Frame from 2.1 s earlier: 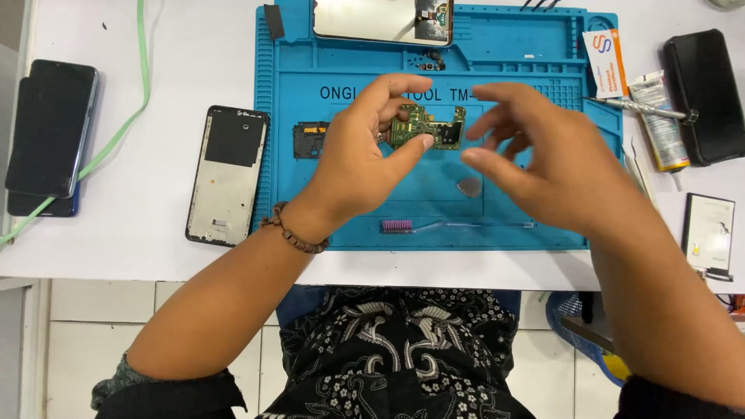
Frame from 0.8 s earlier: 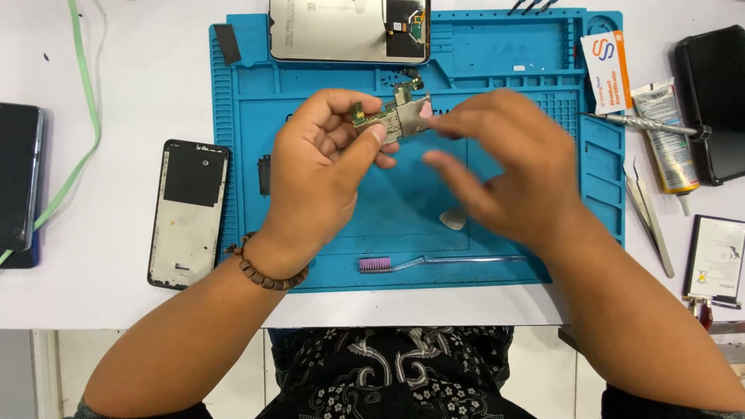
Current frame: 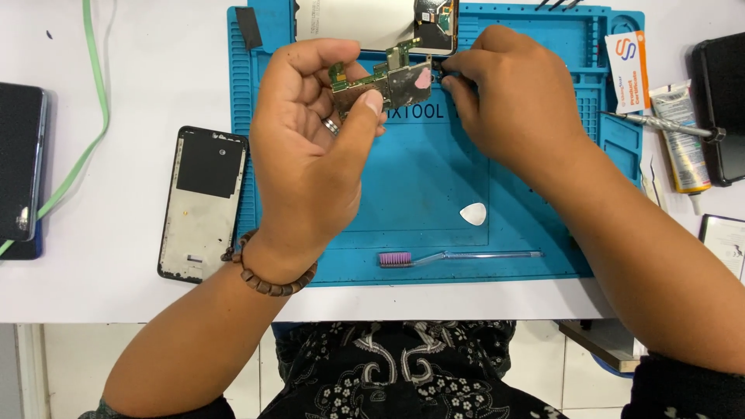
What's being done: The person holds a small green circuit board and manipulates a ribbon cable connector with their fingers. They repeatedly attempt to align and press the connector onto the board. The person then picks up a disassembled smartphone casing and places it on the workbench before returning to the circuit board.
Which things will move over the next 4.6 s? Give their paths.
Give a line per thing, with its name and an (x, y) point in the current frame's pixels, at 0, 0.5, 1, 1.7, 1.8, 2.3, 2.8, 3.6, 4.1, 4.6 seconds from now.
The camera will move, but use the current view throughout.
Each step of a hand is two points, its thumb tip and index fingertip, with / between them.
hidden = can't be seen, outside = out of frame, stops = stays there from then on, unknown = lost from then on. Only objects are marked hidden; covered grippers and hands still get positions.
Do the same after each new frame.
green circuit board: (383, 84) (390, 90) (422, 116) (445, 133) (446, 134) (453, 135) (450, 134) (479, 118) (476, 146) (473, 148)
small black camera module: (440, 72) (469, 92) (510, 119) (494, 132) (495, 132) (498, 132) (501, 134) stops
left hand: (370, 96)/(355, 53) (379, 102)/(365, 58) (410, 121)/(404, 90) (435, 138)/(430, 103) (435, 137)/(433, 104) (442, 138)/(440, 117) (437, 136)/(428, 114) (462, 163)/(480, 160) (457, 158)/(436, 80) (469, 169)/(453, 91)
right hand: (450, 81)/(450, 65) (454, 85)/(454, 79) (510, 125)/(522, 117) (496, 146)/(497, 123) (496, 143)/(501, 121) (498, 140)/(504, 123) (500, 141)/(506, 125) (510, 147)/(513, 130) (505, 144)/(512, 127) (504, 143)/(509, 128)

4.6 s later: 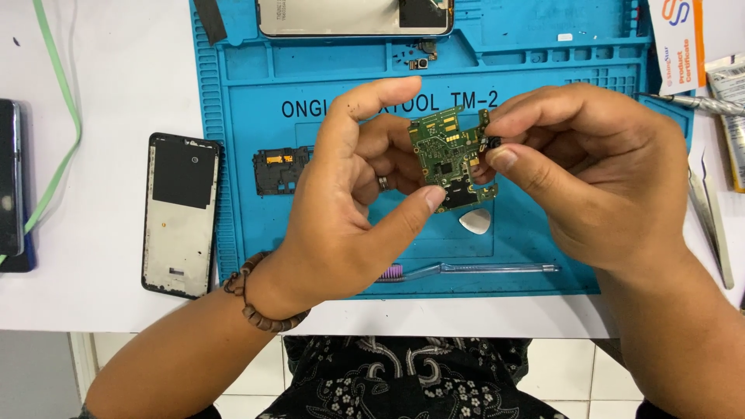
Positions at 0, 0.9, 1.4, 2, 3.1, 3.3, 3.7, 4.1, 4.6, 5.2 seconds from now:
green circuit board: (449, 158) (423, 169) (439, 157) (424, 148) (417, 172) (416, 176) (410, 184) (408, 186) (401, 186) (408, 157)
small black camera module: (492, 143) (493, 146) (492, 150) (467, 166) (448, 183) (444, 186) (439, 192) (437, 193) (434, 193) (444, 171)
left hand: (438, 190)/(417, 93) (415, 179)/(418, 163) (381, 197)/(432, 157) (423, 175)/(381, 115) (427, 188)/(406, 131) (427, 190)/(409, 131) (425, 193)/(409, 139) (423, 196)/(409, 136) (419, 196)/(394, 143) (413, 170)/(411, 135)
right hand: (493, 149)/(500, 130) (494, 156)/(496, 136) (494, 161)/(498, 138) (465, 170)/(474, 156) (459, 183)/(458, 181) (456, 185)/(459, 186) (451, 194)/(450, 192) (446, 195)/(448, 193) (436, 202)/(438, 183) (448, 182)/(475, 147)

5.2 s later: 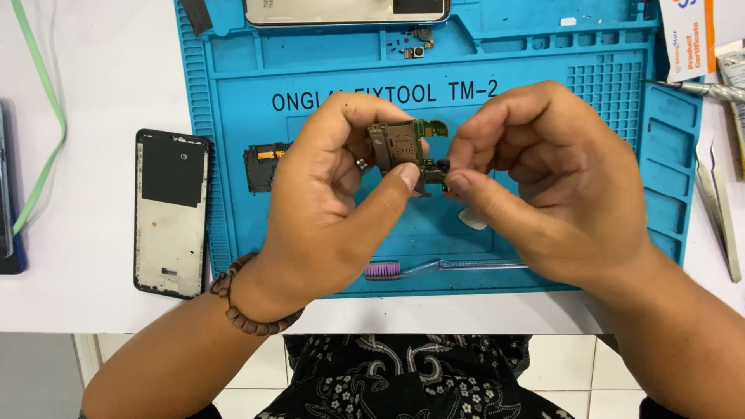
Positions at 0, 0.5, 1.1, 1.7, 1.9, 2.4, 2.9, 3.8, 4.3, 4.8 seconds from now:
green circuit board: (404, 151) (319, 110) (287, 113) (309, 117) (323, 128) (387, 159) (381, 172) (385, 177) stops
small black camera module: (442, 165) (328, 79) (285, 77) (307, 78) (322, 88) (394, 134) (396, 156) hidden hidden hidden
small camera module with ribbon connector: (414, 52) (414, 52) (428, 58) (441, 62) (446, 64) (459, 142) (433, 159) (436, 168) (438, 170) (442, 172)
left hand: (410, 165)/(407, 128) (336, 100)/(310, 86) (291, 108)/(271, 90) (310, 115)/(297, 91) (326, 124)/(311, 91) (396, 160)/(400, 137) (413, 168)/(405, 147) (409, 172)/(406, 157) (411, 174)/(409, 159) (414, 176)/(411, 160)
right hand: (447, 177)/(475, 139) (522, 75)/(522, 72) (432, 57)/(427, 43) (423, 59)/(424, 36) (449, 68)/(458, 54) (448, 135)/(476, 131) (435, 158)/(443, 164) (439, 177)/(474, 125) (440, 177)/(475, 128) (446, 169)/(480, 123)

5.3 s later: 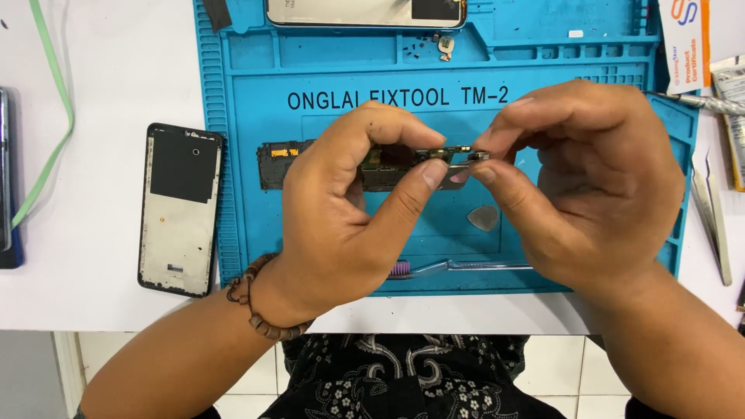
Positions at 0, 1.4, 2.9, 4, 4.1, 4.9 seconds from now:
green circuit board: (412, 168) (395, 213) (419, 109) (462, 154) (463, 155) (468, 165)
small black camera module: hidden hidden hidden (473, 132) (474, 132) (482, 144)
small camera module with ribbon connector: (478, 158) (453, 169) (567, 111) (503, 131) (505, 132) (497, 143)
left hand: (431, 160)/(434, 145) (446, 170)/(442, 181) (453, 24)/(446, 60) (476, 149)/(494, 122) (478, 149)/(496, 122) (487, 155)/(504, 140)
right hand: (483, 160)/(525, 120) (474, 161)/(476, 169) (569, 107)/(633, 57) (512, 124)/(558, 80) (510, 126)/(560, 78) (501, 140)/(544, 69)

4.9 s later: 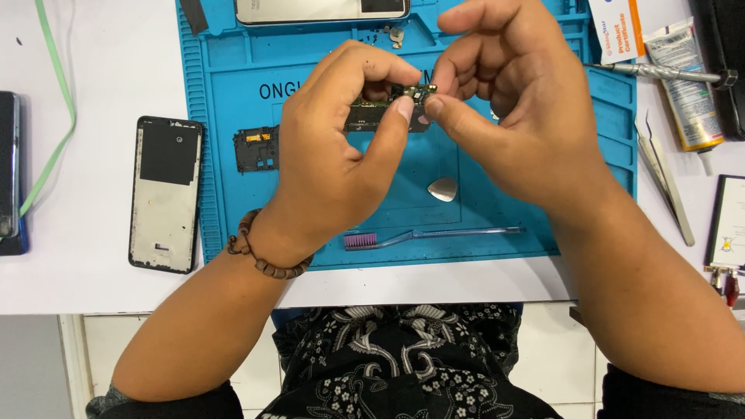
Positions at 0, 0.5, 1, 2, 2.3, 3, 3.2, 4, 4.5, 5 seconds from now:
green circuit board: (389, 109) (389, 111) (388, 111) (388, 109) (386, 101) (391, 107) (357, 90) (386, 86) (408, 84) (382, 88)
small black camera module: (397, 90) (396, 90) (395, 92) (393, 85) (385, 74) (362, 63) (356, 60) (390, 58) (415, 57) (390, 68)
small camera module with ribbon connector: (423, 98) (423, 99) (422, 100) (425, 93) (430, 77) (433, 72) (485, 25) (498, 24) (455, 52) (437, 74)
left hand: (401, 99)/(416, 86) (411, 96)/(415, 85) (407, 101)/(411, 86) (399, 91)/(409, 75) (389, 82)/(391, 70) (412, 87)/(414, 104) (380, 57)/(374, 72) (327, 13)/(344, 44) (422, 77)/(434, 23) (394, 79)/(411, 55)
right hand: (428, 96)/(448, 26) (428, 98)/(446, 25) (428, 100)/(450, 29) (431, 94)/(454, 25) (435, 75)/(465, 23) (441, 69)/(467, 22) (496, 27)/(517, 18) (510, 27)/(528, 22) (459, 59)/(472, 46) (443, 70)/(466, 40)

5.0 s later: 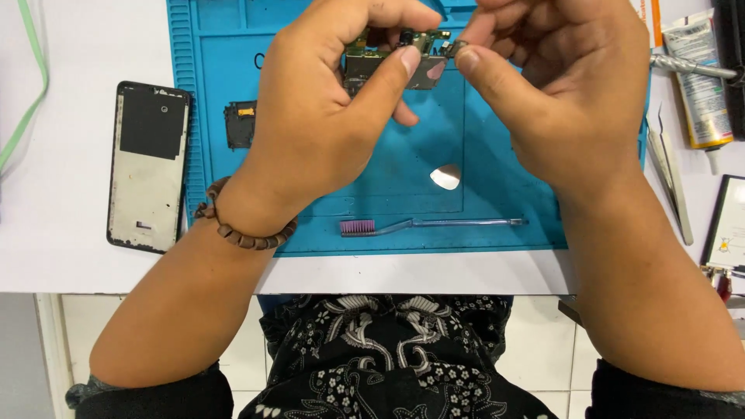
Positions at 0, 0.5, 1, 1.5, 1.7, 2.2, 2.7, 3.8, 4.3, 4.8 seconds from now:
green circuit board: (396, 61) (394, 69) (400, 73) (398, 74) (399, 74) (393, 75) (357, 28) (426, 56) (445, 74) (449, 86)
small black camera module: (406, 37) (412, 44) (417, 48) (415, 50) (415, 50) (406, 54) hidden (422, 33) (436, 100) hidden
small camera module with ribbon connector: (454, 49) (446, 56) (440, 69) (440, 66) (439, 66) (432, 71) hidden hidden hidden hidden
left hand: (410, 51)/(430, 24) (410, 58)/(436, 38) (417, 65)/(437, 38) (426, 62)/(436, 45) (426, 63)/(437, 45) (418, 67)/(426, 52) (372, 11)/(376, 12) outside/(400, 37) (411, 59)/(422, 41) (423, 88)/(425, 64)
right hand: (460, 46)/(489, 13) (454, 52)/(482, 36) (445, 71)/(467, 51) (448, 66)/(472, 42) (448, 67)/(469, 45) (437, 74)/(461, 49) (490, 26)/(492, 41) (502, 69)/(499, 75) (510, 35)/(486, 14) (499, 43)/(482, 17)

